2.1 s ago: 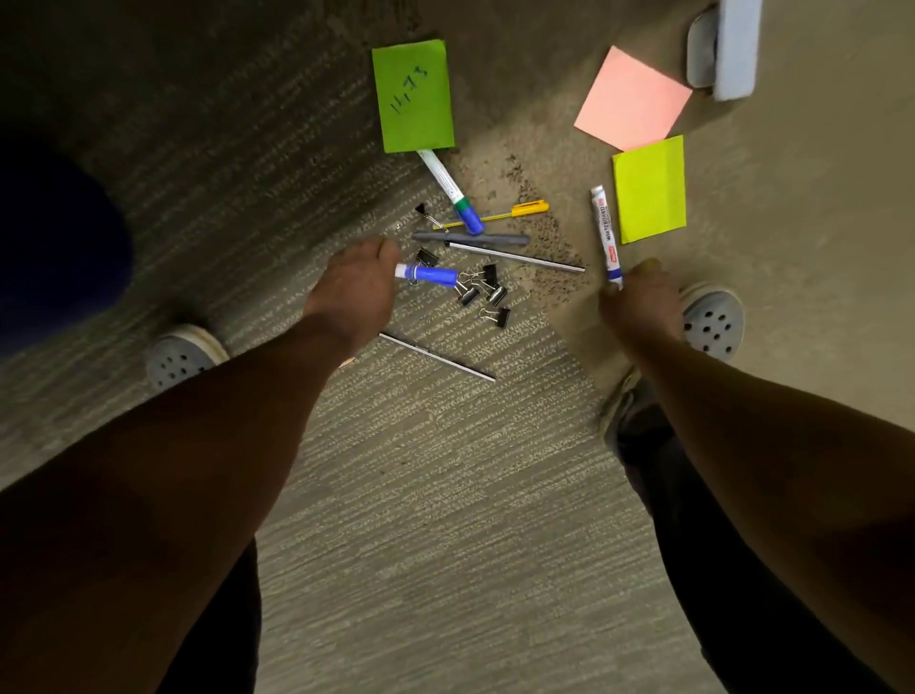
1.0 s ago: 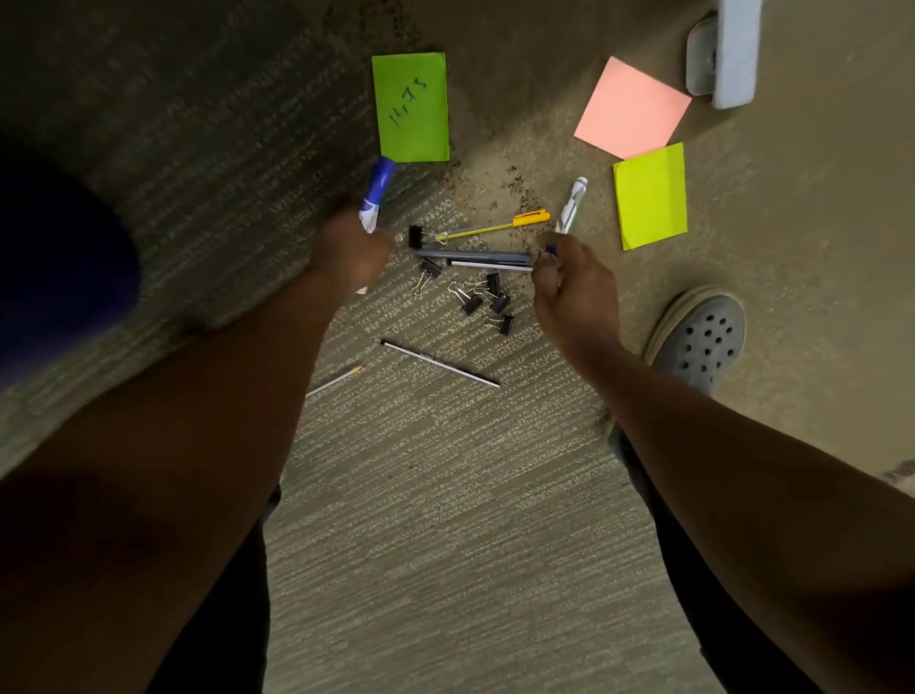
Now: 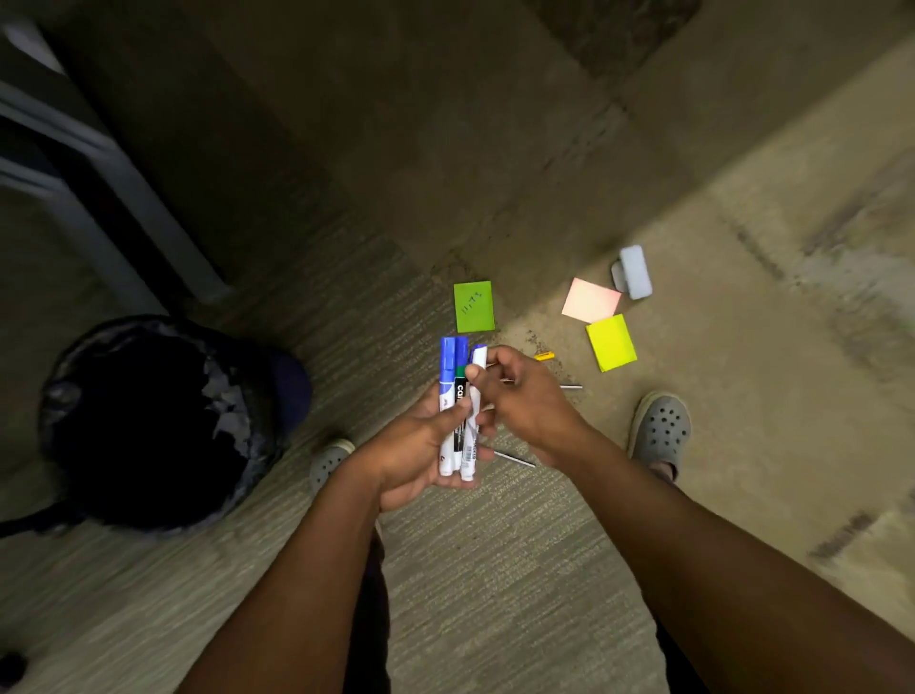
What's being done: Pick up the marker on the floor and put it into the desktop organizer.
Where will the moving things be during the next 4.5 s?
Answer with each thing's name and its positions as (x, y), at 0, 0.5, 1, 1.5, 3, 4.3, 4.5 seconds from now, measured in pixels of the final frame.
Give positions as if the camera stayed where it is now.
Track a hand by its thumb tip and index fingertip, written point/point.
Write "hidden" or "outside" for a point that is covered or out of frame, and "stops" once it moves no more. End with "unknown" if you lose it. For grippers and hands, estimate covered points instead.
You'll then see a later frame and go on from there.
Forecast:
white marker with blue cap: (446, 405) (308, 518) hidden hidden hidden hidden hidden
marker with green band and blue cap: (460, 401) (360, 457) hidden hidden hidden hidden hidden
white marker with red label: (473, 412) (394, 476) hidden hidden hidden hidden hidden
left hand: (473, 400)/(486, 389) (385, 553)/(419, 480) unknown
right hand: (466, 368)/(466, 371) (320, 463)/(343, 447) unknown

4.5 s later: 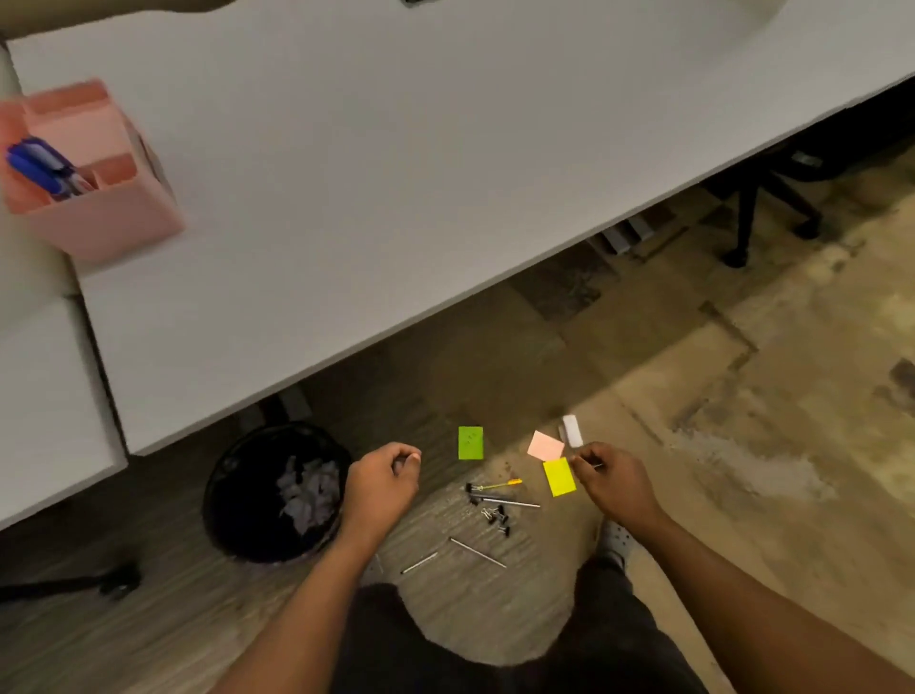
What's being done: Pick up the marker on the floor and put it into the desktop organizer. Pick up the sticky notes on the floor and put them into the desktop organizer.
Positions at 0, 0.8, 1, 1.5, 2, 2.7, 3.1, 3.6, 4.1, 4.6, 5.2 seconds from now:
green sticky note pad: (470, 442) (470, 442) (470, 442) (468, 442) (474, 443) (446, 452) (366, 428) (93, 358) outside outside (152, 234)
yellow sticky note pad: (559, 477) (559, 477) (559, 477) (553, 479) (539, 451) (517, 427) (464, 384) (221, 299) (83, 126) (18, 92) (159, 243)
pink sticky note pad: (545, 446) (545, 446) (545, 446) (545, 446) (537, 439) (518, 418) (458, 372) (192, 280) (43, 100) outside (132, 217)
left hand: (414, 458)/(423, 461) (475, 486)/(470, 493) (469, 458)/(452, 455) (474, 442)/(449, 438) (475, 441)/(466, 440) (443, 454)/(438, 448) (356, 436)/(350, 426) (78, 368)/(64, 339) outside outside (141, 262)/(146, 236)
right hand: (573, 464)/(572, 471) (570, 491)/(570, 498) (566, 478)/(569, 478) (552, 478)/(566, 473) (542, 457)/(551, 434) (518, 426)/(526, 419) (466, 385)/(472, 370) (221, 286)/(222, 270) (69, 91)/(79, 58) (8, 36)/(29, 46) (175, 235)/(146, 225)

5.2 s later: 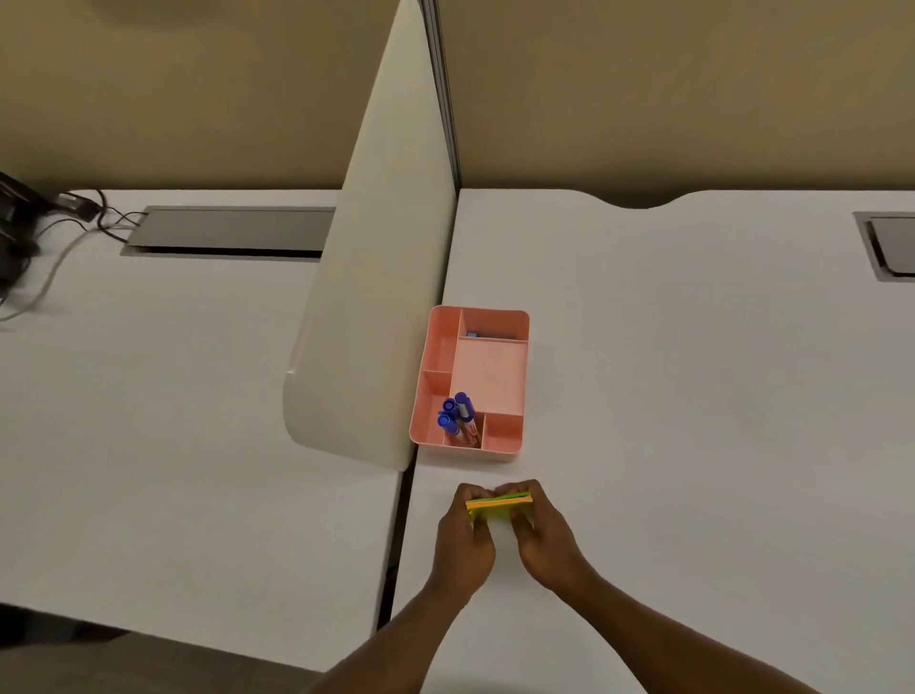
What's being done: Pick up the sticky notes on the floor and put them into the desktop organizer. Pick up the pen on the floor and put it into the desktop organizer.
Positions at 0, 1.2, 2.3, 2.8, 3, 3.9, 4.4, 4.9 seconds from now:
green sticky note pad: (499, 498) (432, 322) (434, 340) stops
yellow sticky note pad: (499, 507) (438, 323) (445, 351) stops
pink sticky note pad: (499, 502) (435, 321) (429, 379) hidden hidden hidden hidden hidden
left hand: (478, 523)/(495, 505) (441, 335)/(440, 334) (449, 460)/(447, 424) outside/(490, 633) outside outside outside outside
right hand: (518, 517)/(501, 497) (447, 304)/(439, 303) (485, 457)/(497, 419) outside outside outside outside outside

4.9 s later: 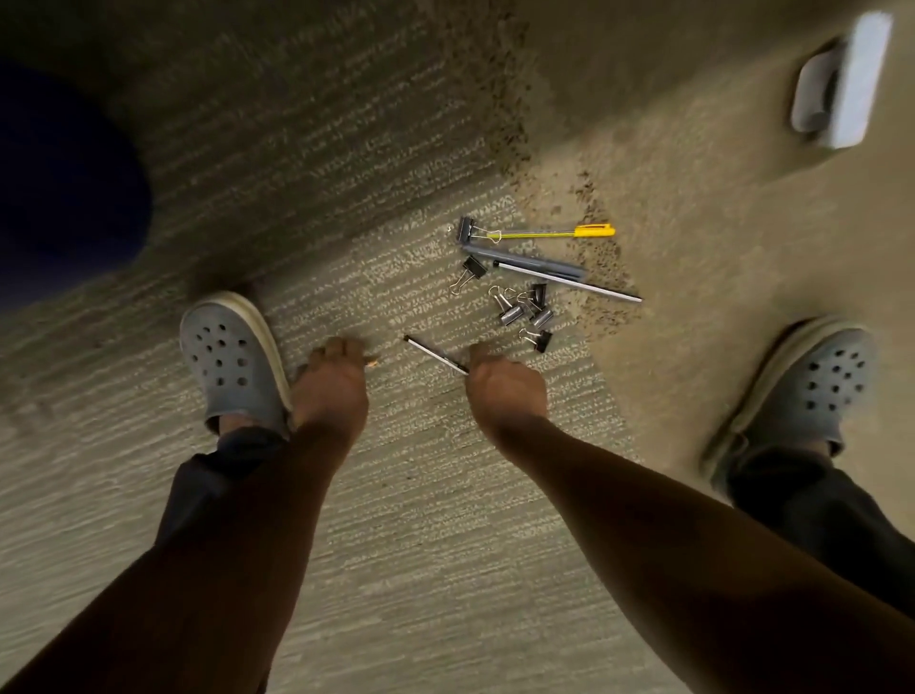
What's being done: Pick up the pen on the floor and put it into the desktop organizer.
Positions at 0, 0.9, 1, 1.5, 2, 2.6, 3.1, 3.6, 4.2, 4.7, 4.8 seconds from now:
long striped pencil: (457, 366) (465, 316) (448, 314) (434, 321) (392, 287) (379, 340) hidden hidden hidden hidden hidden
long striped pencil: (568, 282) (568, 282) (565, 280) (530, 294) (402, 308) (390, 366) hidden hidden hidden hidden hidden
grey pen: (523, 262) (523, 262) (523, 262) (523, 262) (520, 256) (555, 248) hidden hidden hidden hidden hidden
yellow pen: (552, 233) (552, 233) (552, 233) (552, 233) (553, 235) (599, 263) hidden hidden hidden hidden hidden
left hand: (349, 371)/(354, 348) (483, 321)/(472, 339) (464, 317)/(456, 343) (476, 290)/(466, 312) (404, 257)/(423, 295) (398, 303)/(415, 344) unknown
right hand: (480, 369)/(481, 358) (549, 313)/(552, 298) (582, 305)/(587, 281) (551, 327)/(557, 323) (549, 262)/(550, 231) (576, 293)/(578, 277) unknown

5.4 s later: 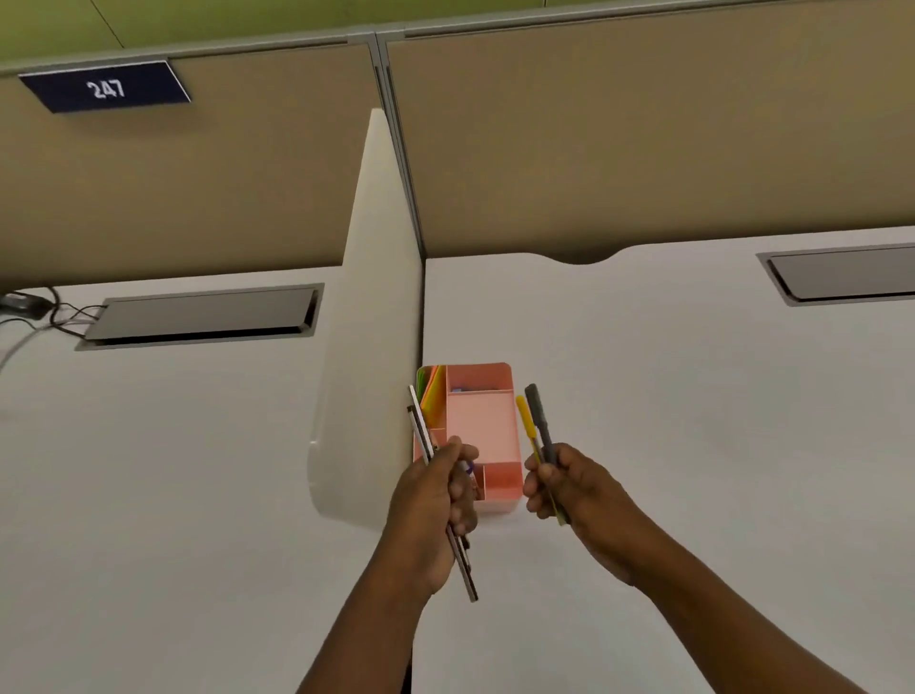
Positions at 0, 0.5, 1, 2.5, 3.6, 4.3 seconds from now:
long striped pencil: (439, 472) (467, 414) (508, 439) (517, 471) stops
long striped pencil: (443, 504) (474, 423) (516, 433) (501, 454) (503, 475) (503, 475)
grey pen: (546, 446) (556, 426) (596, 439) (572, 452) (429, 419) (428, 448)
yellow pen: (539, 454) (546, 429) (583, 445) (559, 458) (430, 448) (422, 447)
left hand: (454, 441)/(479, 459) (475, 395)/(498, 421) (527, 424)/(516, 434) (514, 463)/(489, 450) (432, 501)/(406, 478) (434, 501)/(409, 480)
right hand: (542, 464)/(525, 473) (544, 436)/(529, 432) (570, 453)/(571, 445) (547, 471)/(553, 467) (425, 424)/(432, 417) (416, 418)/(418, 409)

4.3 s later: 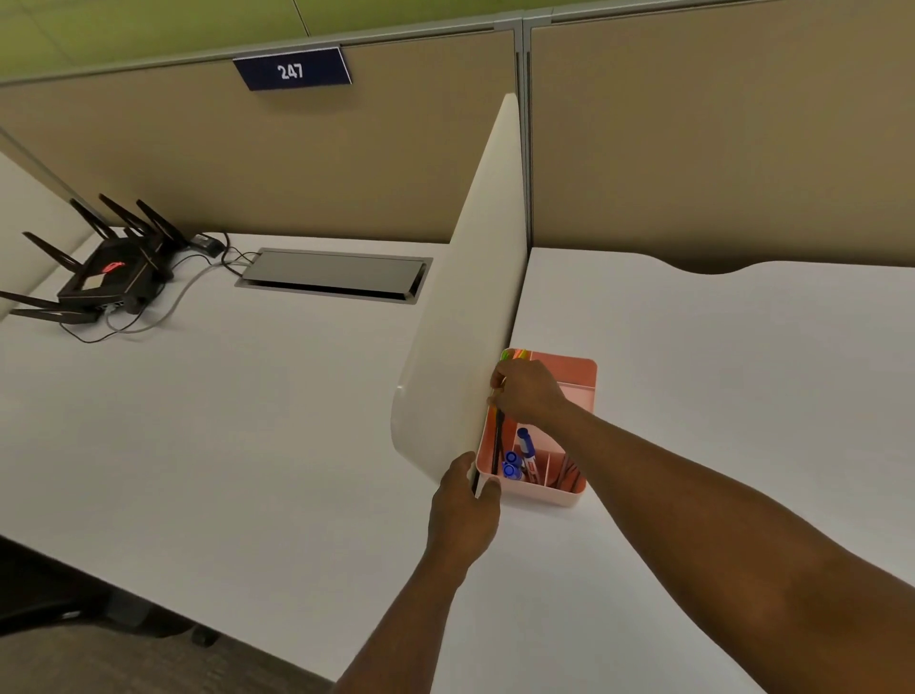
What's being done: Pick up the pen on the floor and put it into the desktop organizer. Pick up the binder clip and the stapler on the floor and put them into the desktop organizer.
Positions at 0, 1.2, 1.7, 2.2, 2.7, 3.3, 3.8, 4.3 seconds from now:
left hand: (495, 473)/(475, 449) (492, 485)/(471, 459) (497, 491)/(479, 462) (520, 566)/(503, 516) outside outside outside outside
right hand: (493, 394)/(496, 387) (495, 401)/(504, 394) (523, 348)/(533, 348) (613, 474)/(624, 487) outside outside outside outside

